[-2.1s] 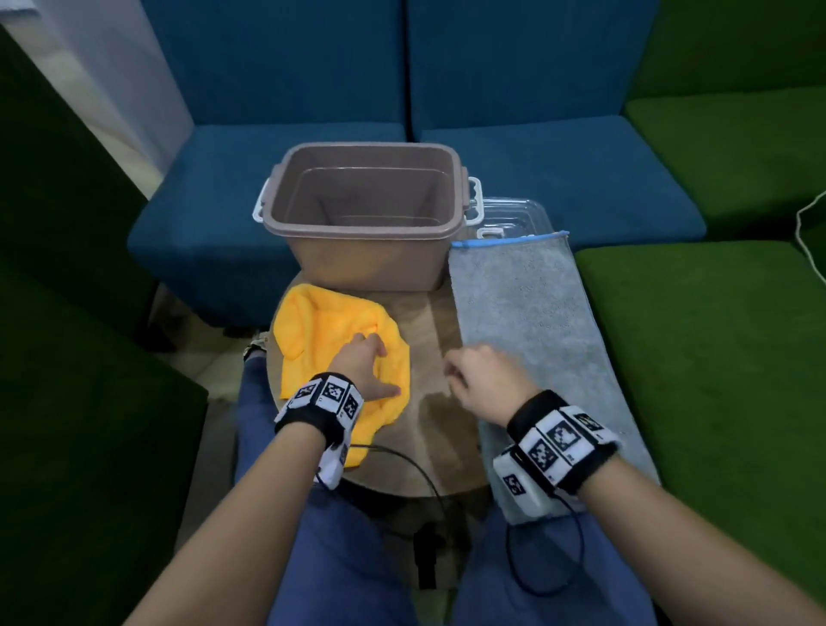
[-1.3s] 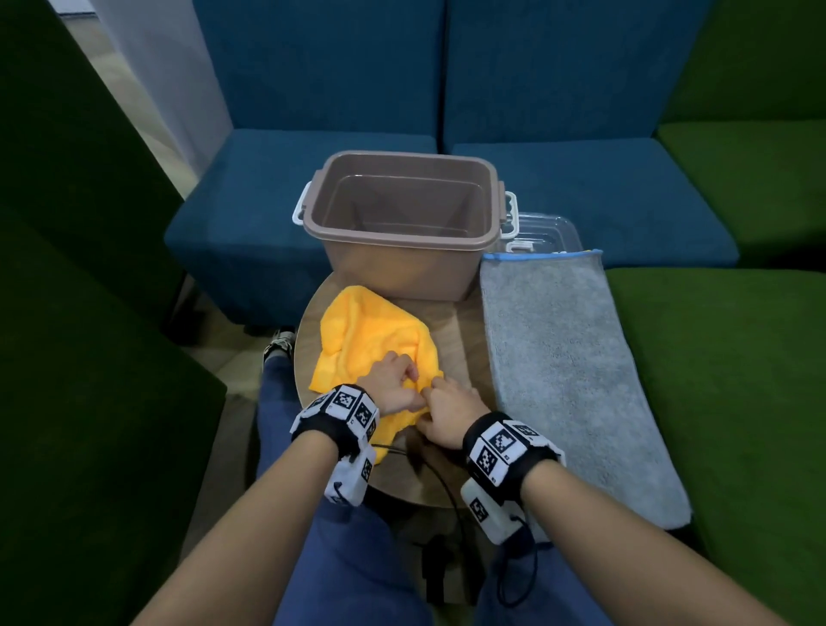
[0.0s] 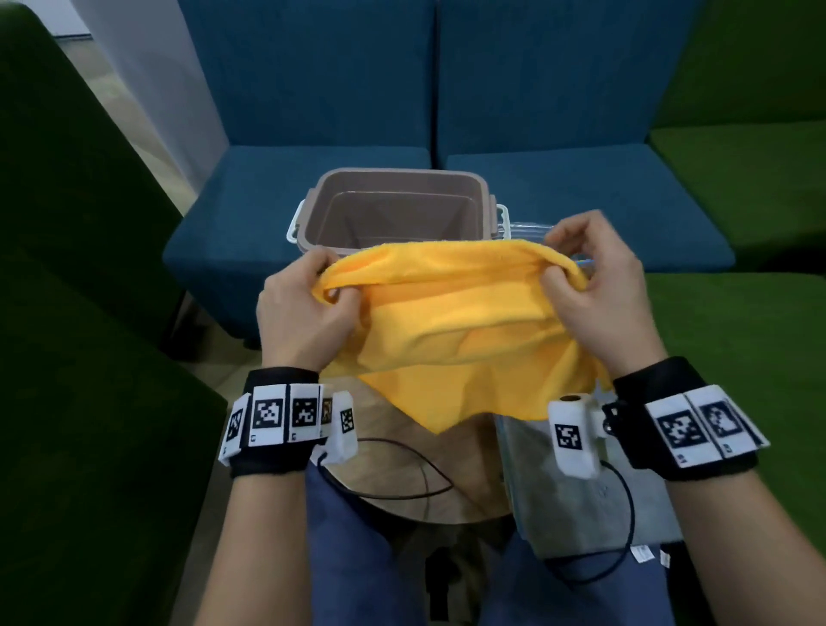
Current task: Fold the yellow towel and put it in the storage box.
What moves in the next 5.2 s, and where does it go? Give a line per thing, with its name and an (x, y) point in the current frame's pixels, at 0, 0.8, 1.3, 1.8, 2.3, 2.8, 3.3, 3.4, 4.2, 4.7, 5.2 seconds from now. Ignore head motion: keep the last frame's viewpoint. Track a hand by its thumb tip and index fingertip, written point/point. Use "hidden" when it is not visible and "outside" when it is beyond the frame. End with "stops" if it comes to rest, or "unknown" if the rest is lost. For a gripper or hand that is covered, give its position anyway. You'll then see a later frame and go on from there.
yellow towel: (458, 325) (429, 308) (447, 358) (446, 382) (449, 386) (454, 391) (449, 374) (439, 380) (452, 299) (446, 268) (494, 231)
left hand: (346, 286)/(348, 286) (272, 200)/(283, 232) (378, 296)/(381, 303) (439, 326)/(439, 323) (451, 334)/(448, 331) (459, 341)/(459, 339) (399, 347)/(409, 342) (389, 339)/(385, 306) (378, 232)/(388, 244) (334, 157)/(345, 156) (419, 199)/(382, 81)
right hand: (552, 268)/(553, 248) (589, 228)/(585, 225) (508, 296)/(507, 306) (464, 329)/(459, 328) (456, 338)/(459, 335) (471, 330)/(465, 330) (499, 325)/(484, 323) (502, 308)/(485, 308) (583, 181)/(576, 179) (591, 200)/(554, 208) (604, 187)/(622, 119)

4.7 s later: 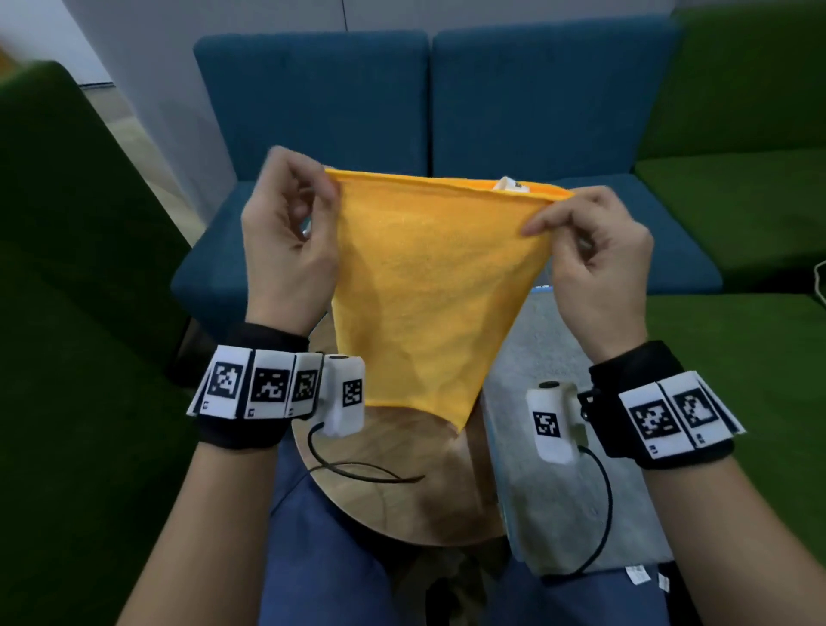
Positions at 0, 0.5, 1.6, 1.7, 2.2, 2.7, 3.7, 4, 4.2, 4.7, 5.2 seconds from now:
yellow towel: (429, 290) (476, 259) (560, 395) (556, 407) (548, 407) (542, 409) (551, 420) (554, 426) (554, 424) (552, 408) (542, 416)
left hand: (326, 193)/(334, 193) (402, 229)/(366, 130) (496, 351)/(470, 297) (500, 352)/(476, 300) (493, 341)/(479, 291) (490, 352)/(476, 302) (509, 458)/(521, 426) (511, 468)/(510, 427) (488, 386)/(479, 357) (482, 336)/(472, 301) (398, 294)/(392, 270)
right hand: (559, 227)/(526, 235) (569, 216)/(580, 157) (604, 346)/(606, 283) (597, 357)/(598, 297) (566, 349)/(572, 302) (549, 347)/(553, 311) (609, 466)/(601, 416) (622, 479)/(614, 435) (594, 390)/(602, 356) (573, 316)/(586, 311) (503, 308)/(510, 269)

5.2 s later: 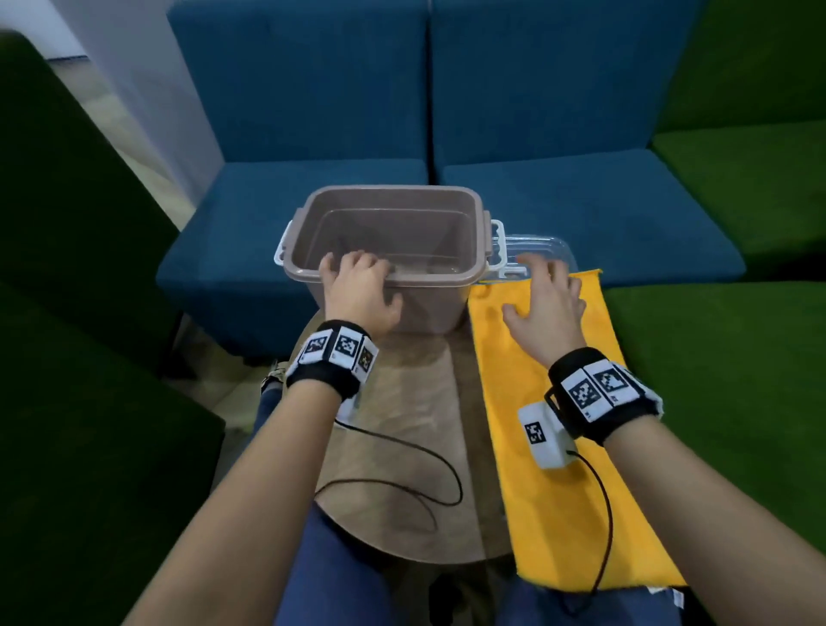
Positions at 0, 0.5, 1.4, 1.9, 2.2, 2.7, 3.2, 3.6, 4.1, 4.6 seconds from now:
yellow towel: (549, 419) (549, 419) (558, 431) (560, 428) (554, 420) (484, 362) (438, 382) (448, 392) (457, 396) (453, 398)
left hand: (395, 291)/(389, 264) (387, 286)/(391, 276) (494, 378)/(483, 373) (510, 406)/(503, 397) (493, 380)/(493, 362) (366, 353)/(359, 355) (221, 303)/(239, 327) (327, 352)/(326, 368) (324, 375)/(313, 387) (326, 411)/(313, 423)
right hand: (510, 307)/(518, 262) (468, 318)/(474, 253) (519, 368)/(498, 363) (511, 362)/(493, 357) (514, 346)/(494, 341) (628, 292)/(602, 277) (630, 291)/(625, 301) (547, 320)/(555, 332) (556, 341)/(578, 337) (556, 418)/(587, 404)

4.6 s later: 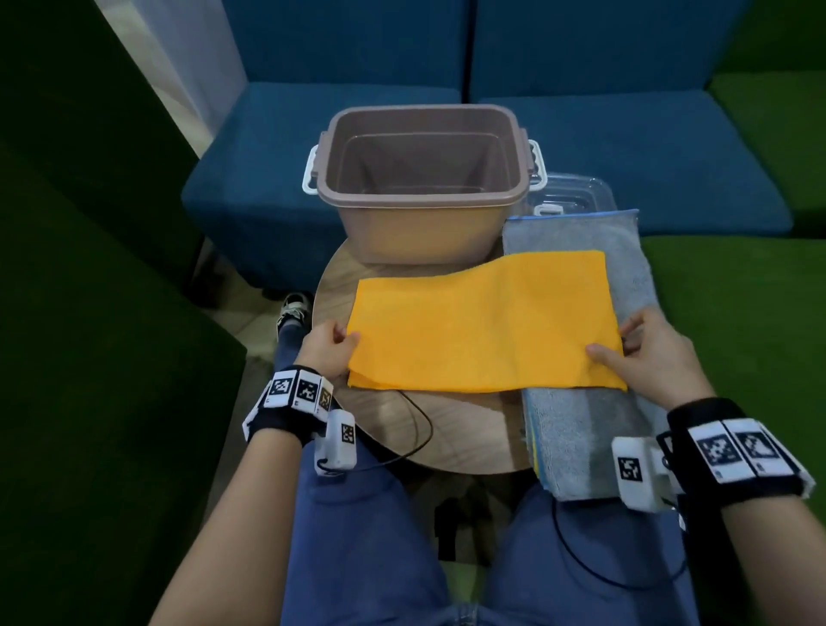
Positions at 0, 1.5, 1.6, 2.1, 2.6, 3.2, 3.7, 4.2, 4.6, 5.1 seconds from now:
yellow towel: (484, 327) (487, 311) (477, 281) (469, 274) (481, 328) stops
left hand: (357, 332)/(345, 341) (331, 318)/(327, 321) (318, 269)/(319, 275) (303, 240)/(309, 241) (333, 356)/(338, 349) (425, 303)/(430, 274) (454, 335)/(420, 287) (551, 305)/(539, 267) (463, 326)/(442, 291) (409, 333)/(368, 290)
right hand: (587, 350)/(620, 338) (607, 297)/(640, 316) (615, 242)/(648, 263) (623, 246)/(637, 233) (605, 354)/(597, 322) (530, 314)/(534, 267) (536, 312)/(536, 274) (537, 310)/(537, 274) (530, 313)/(533, 274) (566, 320)/(596, 310)

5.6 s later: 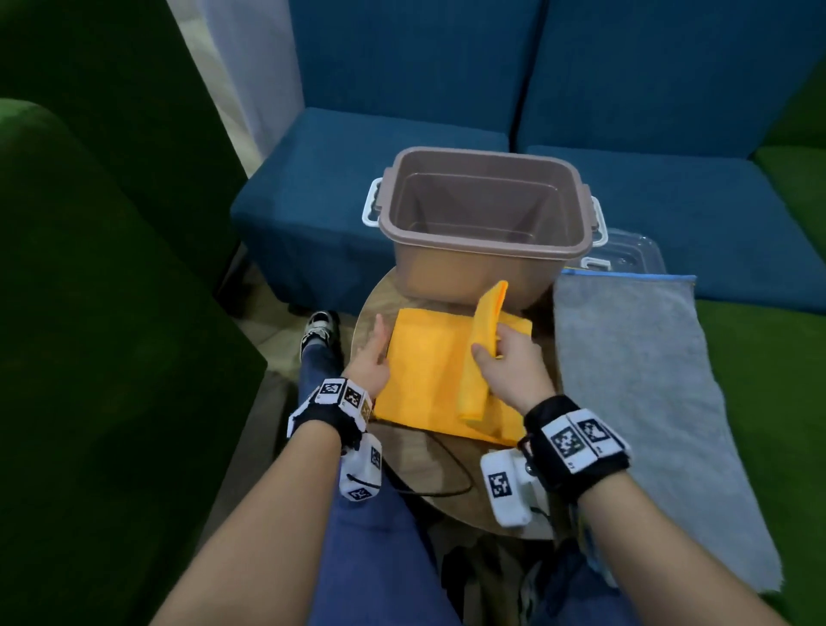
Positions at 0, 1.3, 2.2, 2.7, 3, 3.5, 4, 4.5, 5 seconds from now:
yellow towel: (452, 368) (448, 367) (447, 383) (476, 378) (477, 378) (476, 383) (475, 378) (464, 396) (459, 388)
left hand: (385, 366)/(381, 314) (437, 374)/(435, 328) (413, 386)/(396, 380) (498, 416)/(483, 349) (505, 416)/(491, 354) (485, 392)/(477, 333) (488, 400)/(457, 314) (399, 376)/(389, 371) (449, 368)/(423, 334)
right hand: (473, 343)/(484, 357) (452, 367)/(457, 333) (480, 388)/(509, 352) (511, 375)/(505, 355) (511, 383)/(506, 356) (486, 408)/(497, 369) (442, 429)/(501, 364) (502, 424)/(454, 375) (470, 395)/(485, 358)

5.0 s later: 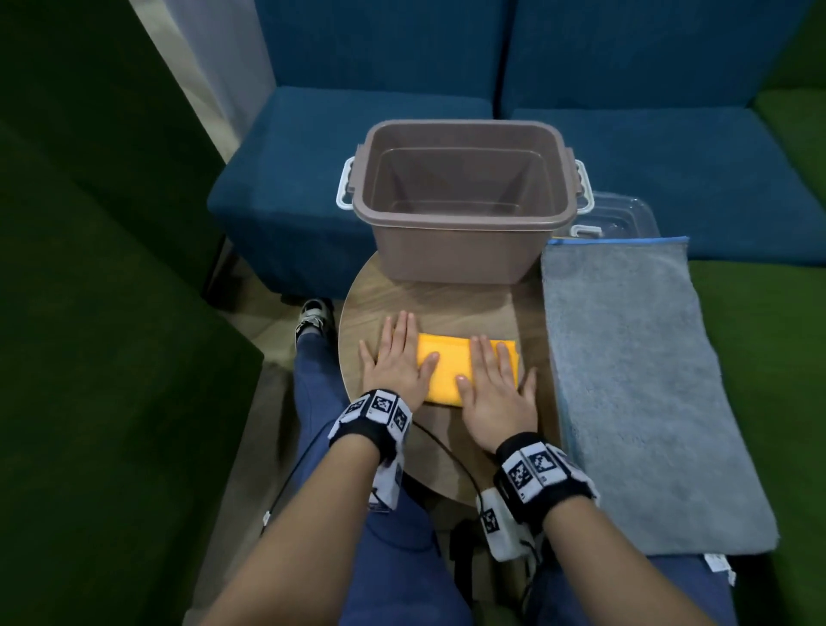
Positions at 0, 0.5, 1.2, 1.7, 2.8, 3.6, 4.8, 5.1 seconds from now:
yellow towel: (449, 370) (455, 370) (478, 274) (526, 220) (444, 270) (438, 289) (450, 288) (455, 276)
brown plastic storage box: (463, 199) (463, 199) (463, 199) (464, 189) (464, 239) (480, 247) (486, 243) (479, 230)
left hand: (437, 351)/(410, 317) (437, 347)/(401, 334) (392, 209)/(386, 223) (384, 191)/(334, 159) (364, 296)/(343, 272) (365, 303)/(347, 281) (375, 298)/(355, 274) (375, 276)/(358, 250)
right hand: (460, 376)/(474, 338) (480, 366)/(507, 355) (554, 230)/(547, 221) (599, 185)/(588, 171) (492, 245)/(490, 234) (435, 273)/(441, 257) (461, 274)/(434, 277) (443, 248)/(436, 243)

